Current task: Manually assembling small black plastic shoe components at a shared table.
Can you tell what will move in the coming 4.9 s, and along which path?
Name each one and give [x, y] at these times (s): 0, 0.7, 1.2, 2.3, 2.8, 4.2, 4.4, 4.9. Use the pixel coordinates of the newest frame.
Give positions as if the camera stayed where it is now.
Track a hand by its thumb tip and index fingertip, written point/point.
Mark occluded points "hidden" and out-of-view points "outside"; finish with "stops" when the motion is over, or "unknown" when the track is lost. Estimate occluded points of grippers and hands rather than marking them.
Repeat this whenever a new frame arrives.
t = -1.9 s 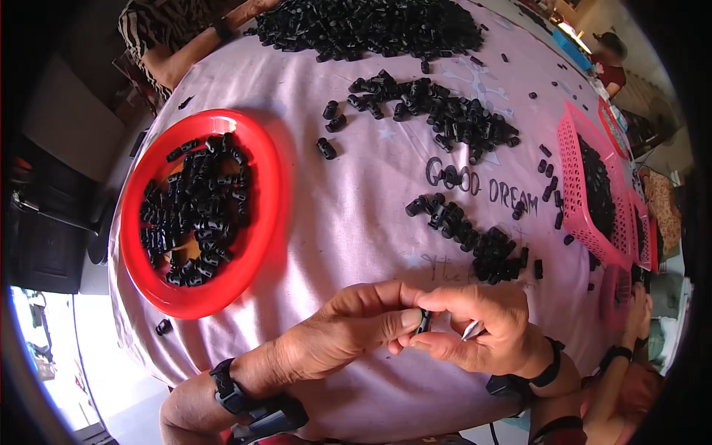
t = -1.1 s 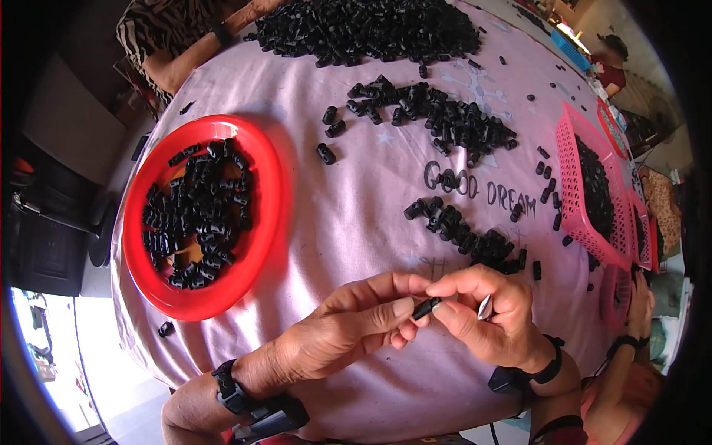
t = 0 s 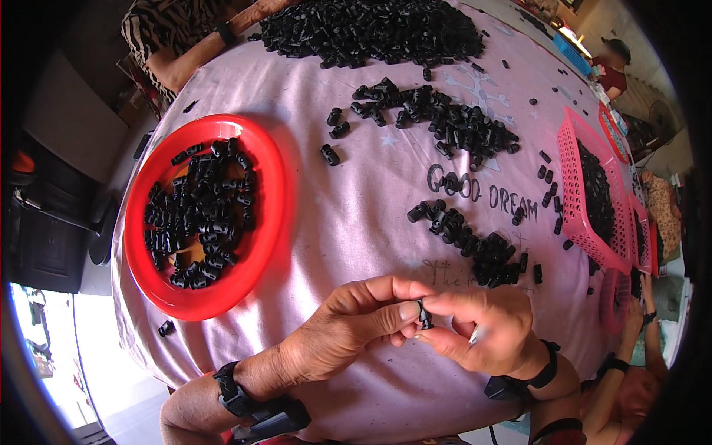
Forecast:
small black plastic piece: [424, 315] [423, 316] [422, 312] [425, 319] [425, 320] [464, 283] [477, 281] [434, 310]
small white-handled blade: [475, 335] [479, 338] [480, 349] [449, 317] [448, 318] [511, 290] [523, 281] [481, 316]
right hand: [426, 332]/[431, 303] [424, 339]/[439, 309] [422, 352]/[444, 328] [409, 348]/[447, 313] [408, 348]/[448, 315] [460, 306]/[466, 270] [473, 297]/[469, 265] [435, 325]/[442, 279]

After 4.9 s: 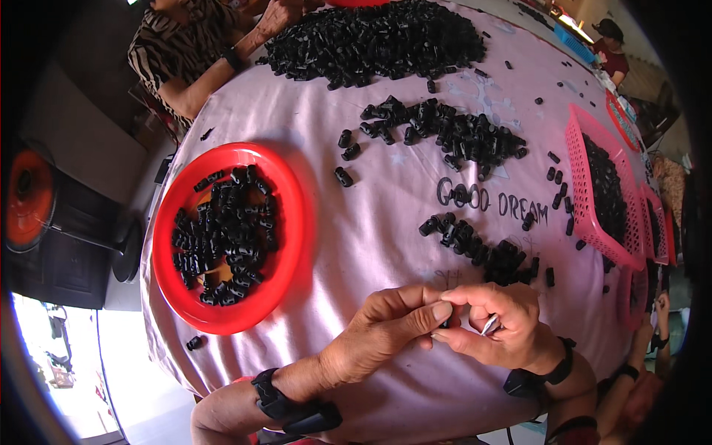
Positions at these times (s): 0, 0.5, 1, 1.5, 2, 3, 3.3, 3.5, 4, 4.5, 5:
small white-handled blade: [489, 324] [489, 323] [491, 327] [495, 320] [495, 322] [474, 314] [473, 315] [473, 314] [472, 315] [466, 321] [494, 324]
left hand: [442, 299]/[457, 316] [444, 319]/[459, 313] [443, 328]/[462, 307] [439, 325]/[459, 302] [437, 313]/[456, 304] [437, 317]/[456, 303] [439, 317]/[457, 303] [439, 315]/[457, 301] [440, 316]/[460, 300] [438, 317]/[458, 304] [437, 314]/[457, 306]
right hand: [447, 333]/[450, 291] [448, 331]/[448, 291] [451, 336]/[449, 293] [455, 333]/[450, 289] [453, 336]/[450, 292] [435, 347]/[469, 312] [435, 347]/[473, 314] [434, 348]/[475, 313] [434, 348]/[477, 314] [431, 348]/[477, 321] [441, 337]/[454, 304]

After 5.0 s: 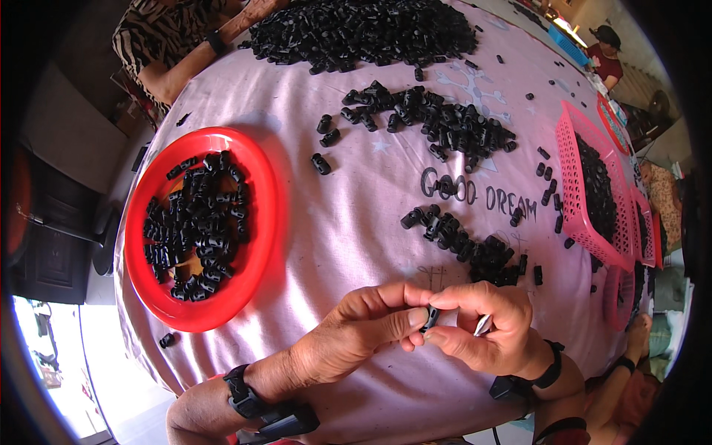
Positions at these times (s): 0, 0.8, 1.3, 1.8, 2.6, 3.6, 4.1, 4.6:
small black plastic piece: [429, 319] [430, 326] [440, 309] [438, 306] [431, 310] [429, 314] stops
small white-handled blade: [483, 325] [490, 307] [490, 309] [488, 310] [477, 327] [484, 320] [462, 316] [460, 314]
left hand: [421, 312]/[443, 304] [425, 317]/[442, 313] [413, 300]/[437, 307] [413, 298]/[433, 314] [430, 324]/[446, 314] [418, 308]/[438, 303] [422, 315]/[441, 302] [422, 313]/[439, 300]
right hand: [426, 337]/[440, 303] [448, 312]/[437, 303] [441, 330]/[434, 286] [442, 330]/[436, 289] [436, 335]/[433, 290] [433, 342]/[448, 287] [422, 348]/[456, 307] [421, 346]/[461, 307]

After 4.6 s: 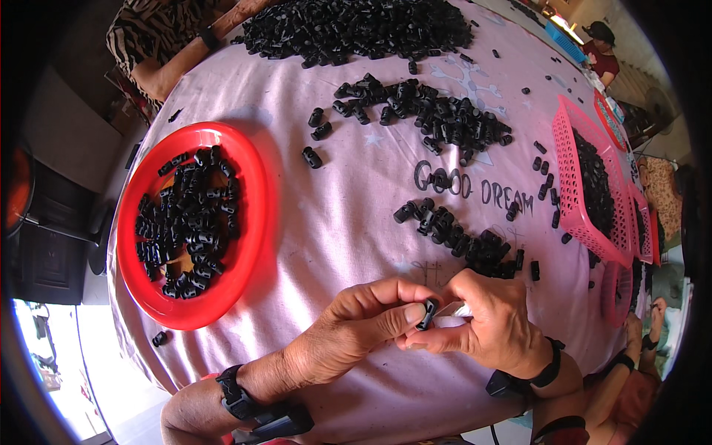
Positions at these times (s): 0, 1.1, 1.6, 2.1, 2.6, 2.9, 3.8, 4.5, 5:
small black plastic piece: [426, 315] [425, 316] [421, 313] [424, 307] [424, 305] [422, 305] [299, 250] hidden hidden
small white-handled blade: [455, 310] [466, 314] [476, 322] [476, 331] [479, 330] [472, 353] [471, 297] [490, 228] [511, 199]
heap of black plastic pieces: [436, 110] [436, 110] [436, 110] [436, 110] [436, 110] [436, 110] [436, 110] [436, 110] [447, 120]
left hand: [416, 309]/[434, 296] [413, 312]/[433, 299] [411, 306]/[431, 306] [416, 309]/[428, 297] [409, 299]/[430, 289] [414, 303]/[431, 297] [291, 262]/[305, 246] [362, 211]/[348, 144] [412, 105]/[380, 63]
right hand: [415, 343]/[456, 303] [418, 345]/[455, 299] [438, 324]/[431, 294] [434, 325]/[441, 301] [433, 327]/[441, 299] [437, 330]/[437, 307] [451, 300]/[466, 291] [482, 233]/[492, 231] [505, 200]/[513, 207]

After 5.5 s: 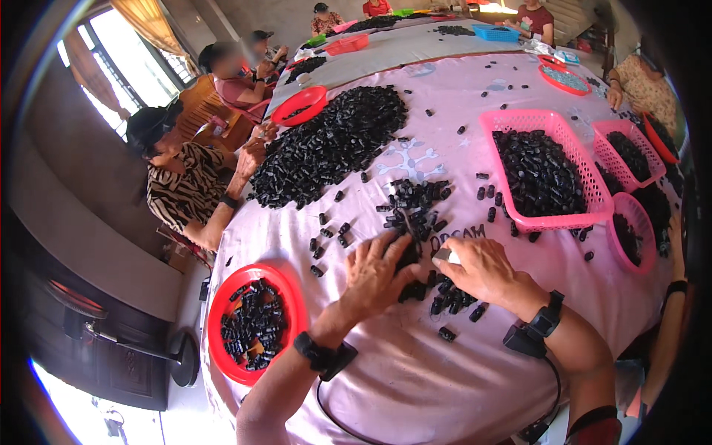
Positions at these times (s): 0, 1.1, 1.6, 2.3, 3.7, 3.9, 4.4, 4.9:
small white-handled blade: [447, 256] [465, 236] [436, 280] [429, 320] [426, 323] [419, 331] stops
small black plastic piece: hidden hidden hidden hidden hidden hidden [377, 334] [396, 345]
heap of black plastic pieces: [408, 247] [407, 295] [421, 316] [404, 306] stops
left hand: [415, 271]/[406, 238] [434, 223]/[424, 197] [419, 342]/[417, 293] [363, 394]/[354, 363] [371, 367]/[371, 349] [383, 352]/[380, 333] [369, 340]/[380, 333] [384, 344]/[405, 350]
right hand: [442, 261]/[452, 252] [462, 243]/[465, 229] [438, 288]/[438, 272] [419, 334]/[418, 311] [410, 336]/[412, 320] [410, 344]/[414, 329] [411, 345]/[406, 328] [410, 349]/[395, 330]

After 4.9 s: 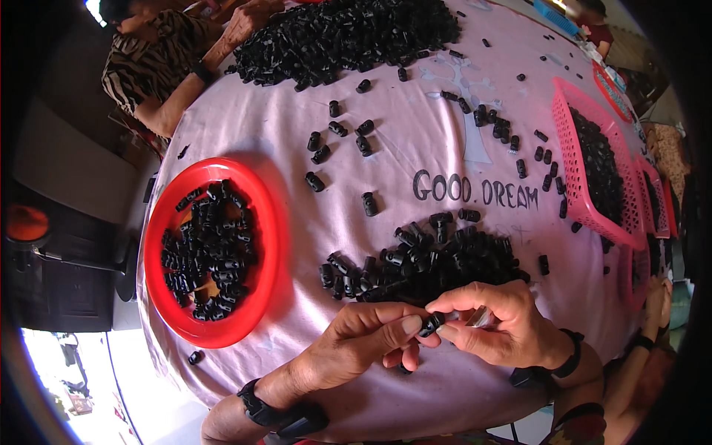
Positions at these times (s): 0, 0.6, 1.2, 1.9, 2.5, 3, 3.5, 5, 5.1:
small white-handled blade: [476, 316] [490, 312] [489, 327] [481, 330] [464, 329] [464, 327] [488, 331] [503, 312] [502, 312]
small black plastic piece: [432, 324] [432, 316] [420, 318] [426, 322] [433, 330] [437, 331] [437, 334] [446, 317] [446, 318]
left hand: [418, 322]/[436, 329] [419, 311]/[436, 310] [408, 314]/[430, 312] [413, 321]/[437, 309] [419, 329]/[439, 313] [423, 330]/[442, 313] [421, 330]/[444, 317] [424, 330]/[440, 310] [424, 331]/[440, 310]
right hand: [451, 333]/[437, 303] [456, 326]/[451, 296] [451, 344]/[455, 307] [440, 350]/[458, 315] [429, 361]/[464, 324] [431, 359]/[464, 321] [446, 341]/[446, 311] [464, 322]/[455, 302] [463, 322]/[454, 301]

